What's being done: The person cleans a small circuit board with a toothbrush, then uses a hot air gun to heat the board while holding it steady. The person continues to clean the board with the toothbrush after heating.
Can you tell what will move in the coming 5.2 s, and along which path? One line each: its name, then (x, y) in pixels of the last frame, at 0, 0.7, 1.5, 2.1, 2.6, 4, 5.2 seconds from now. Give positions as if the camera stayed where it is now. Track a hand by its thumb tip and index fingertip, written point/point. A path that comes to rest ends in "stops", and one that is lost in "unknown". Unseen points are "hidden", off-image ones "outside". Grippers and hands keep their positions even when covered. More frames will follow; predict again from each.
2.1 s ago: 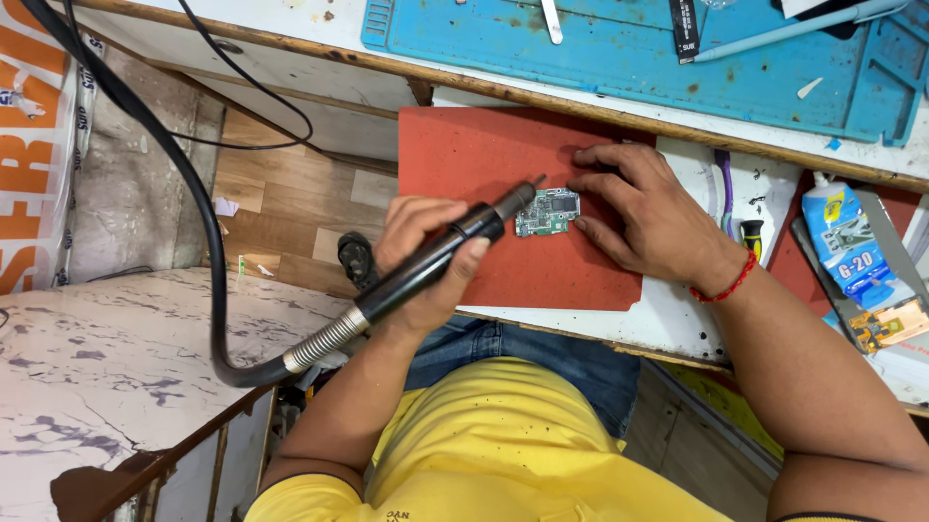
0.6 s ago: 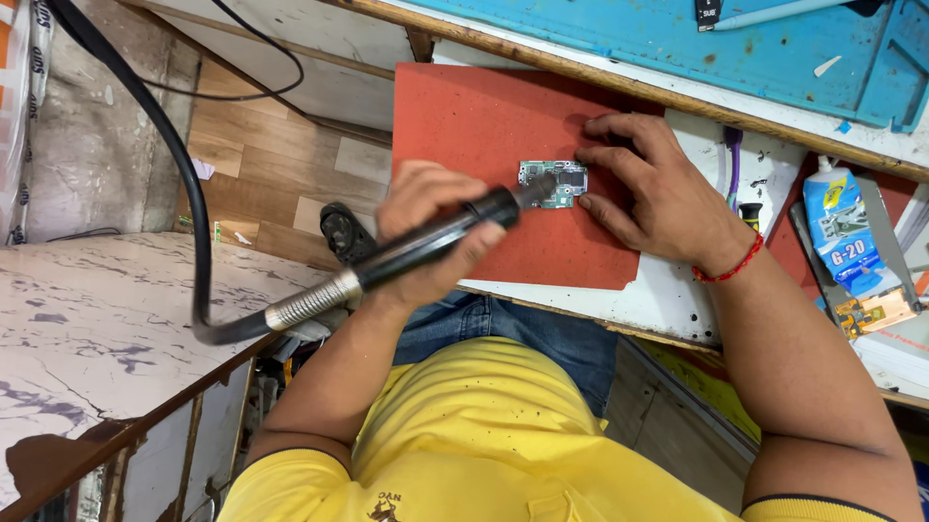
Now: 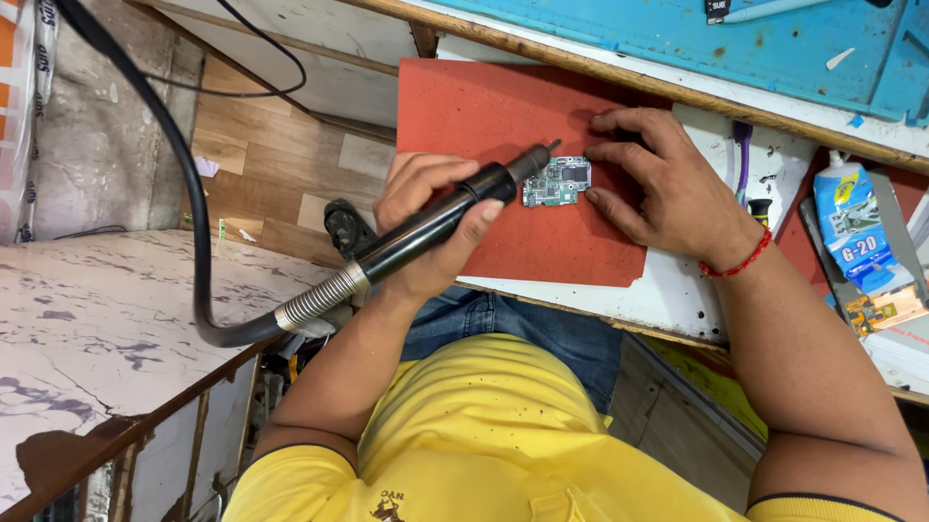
black hot air gun: (431, 228) (432, 227) (428, 234) (432, 240) (450, 234) (426, 239) (437, 239)
left hand: (510, 222)/(488, 185) (506, 217)/(484, 182) (494, 220)/(474, 191) (484, 217)/(468, 194) (502, 218)/(484, 186) (482, 219)/(465, 190) (499, 228)/(481, 197)

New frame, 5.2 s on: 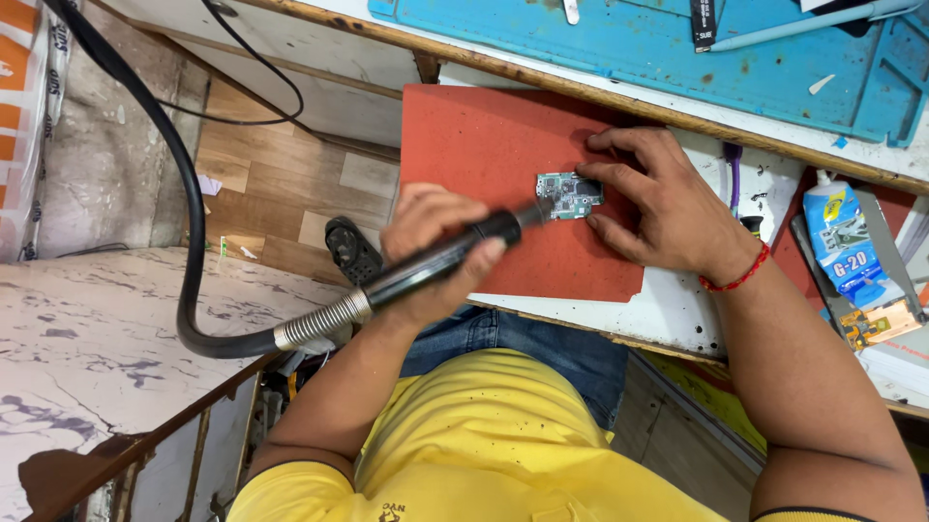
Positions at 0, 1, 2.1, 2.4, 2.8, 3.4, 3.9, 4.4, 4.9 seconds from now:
black hot air gun: (440, 260) (424, 243) (439, 265) (429, 253) (436, 261) (450, 266) (442, 264) stops
small green circuit board: (569, 194) (561, 201) (562, 192) (555, 200) stops
left hand: (500, 249)/(482, 218) (487, 236)/(471, 208) (497, 245)/(475, 213) (501, 245)/(476, 212) (500, 246)/(480, 216) (506, 251)/(484, 216) (504, 245)/(485, 214) (494, 252)/(477, 228) (504, 258)/(487, 231)
right hand: (601, 224)/(584, 169) (598, 212)/(586, 169) (596, 206)/(592, 165) (589, 216)/(583, 173) stops

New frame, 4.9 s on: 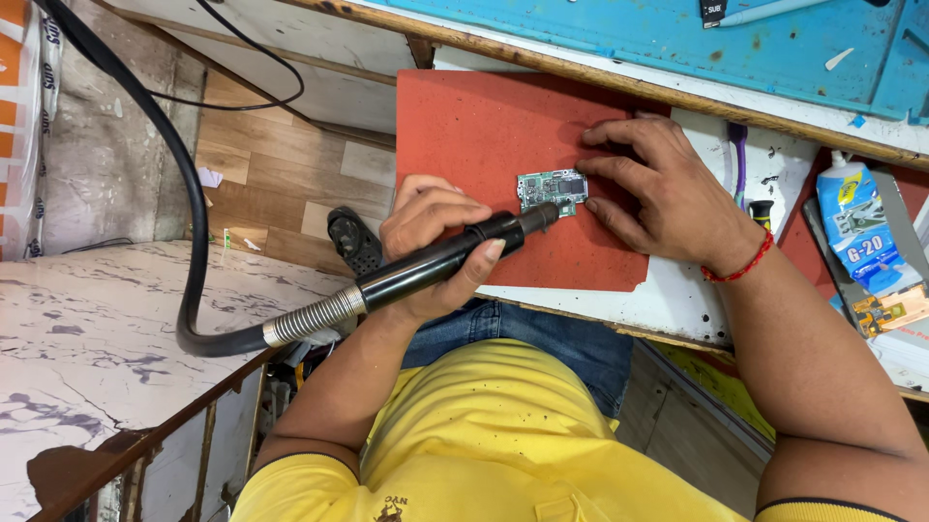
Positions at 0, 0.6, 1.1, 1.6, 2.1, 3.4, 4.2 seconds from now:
black hot air gun: (440, 261) (428, 255) (442, 255) (428, 244) (423, 232) (437, 250) (428, 245)
small green circuit board: (553, 191) (550, 190) (573, 169) (573, 171) (572, 174) (572, 176) hidden
left hand: (504, 248)/(486, 221) (484, 231)/(468, 205) (496, 235)/(477, 204) (495, 228)/(471, 199) (490, 216)/(466, 185) (494, 226)/(470, 195) (491, 226)/(473, 199)
right hand: (596, 207)/(583, 166) (578, 223)/(570, 163) (594, 198)/(587, 142) unknown

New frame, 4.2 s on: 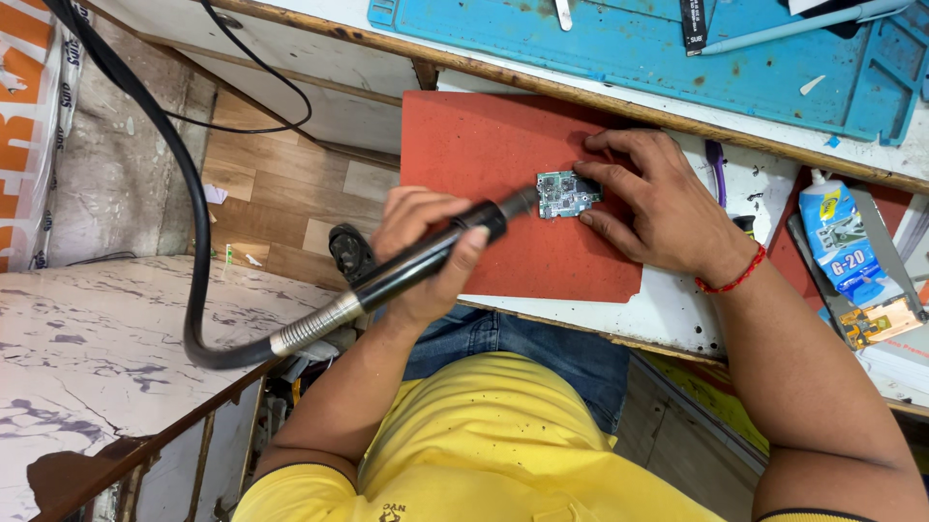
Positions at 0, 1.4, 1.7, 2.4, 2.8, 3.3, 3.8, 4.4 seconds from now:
black hot air gun: (430, 257) hidden hidden hidden hidden hidden hidden outside
small green circuit board: hidden (566, 186) (565, 184) (563, 207) (540, 208) (540, 201) stops
purple toothbrush: (721, 191) (721, 191) (721, 191) (721, 191) (650, 218) (548, 219) (536, 227) (538, 223)

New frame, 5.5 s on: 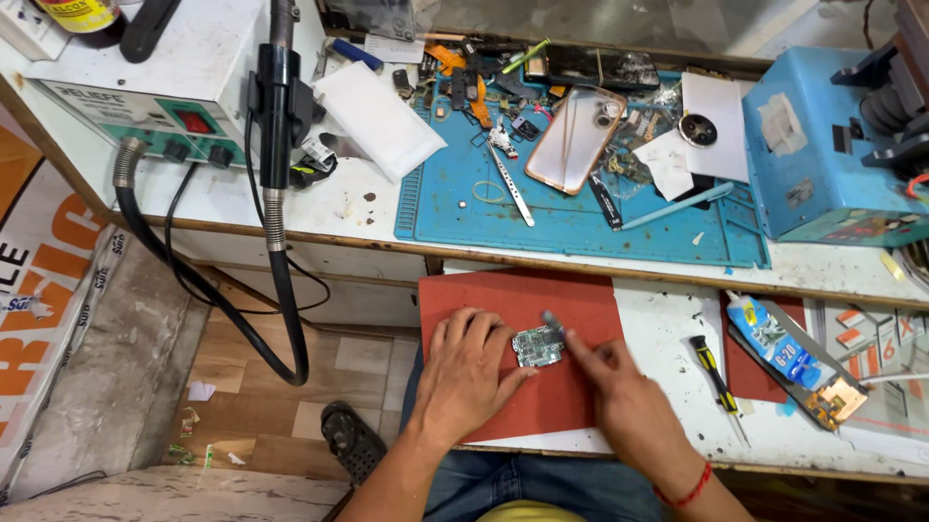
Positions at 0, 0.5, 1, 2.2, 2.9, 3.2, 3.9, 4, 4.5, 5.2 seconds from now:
purple toothbrush: (560, 331) (542, 360) (539, 370) (543, 360) (559, 342) (560, 353) (541, 371) (559, 346) (562, 341) (566, 339)
right hand: (602, 396)/(561, 341) (595, 408)/(555, 349) (590, 411)/(555, 362) (589, 414)/(550, 358) (602, 418)/(560, 360) (609, 411)/(567, 353) (606, 425)/(566, 367) (604, 423)/(564, 365) (602, 416)/(564, 363) (603, 411)/(567, 358)

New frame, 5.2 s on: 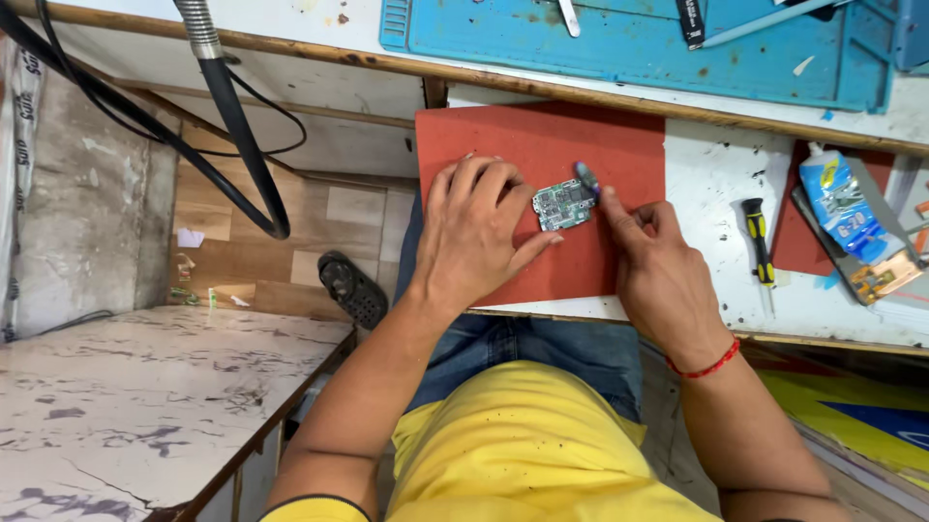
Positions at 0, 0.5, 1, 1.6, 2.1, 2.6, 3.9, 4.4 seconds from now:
small green circuit board: (565, 204) (561, 206) (559, 207) (561, 202) (564, 197) (562, 201) (562, 190) (564, 179)
purple toothbrush: (597, 187) (589, 194) (579, 194) (580, 198) (558, 208) (553, 223) (585, 194) (565, 195)
left hand: (553, 246)/(528, 196) (551, 240)/(537, 194) (552, 241)/(538, 193) (549, 238)/(535, 190) (550, 230)/(533, 187) (547, 237)/(530, 187) (551, 224)/(532, 176) (555, 212)/(534, 162)
right hand: (621, 269)/(590, 210) (617, 267)/(595, 210) (607, 270)/(592, 216) (625, 261)/(592, 202) (620, 247)/(577, 199) (604, 266)/(574, 214) (622, 249)/(583, 195) (613, 239)/(579, 188)

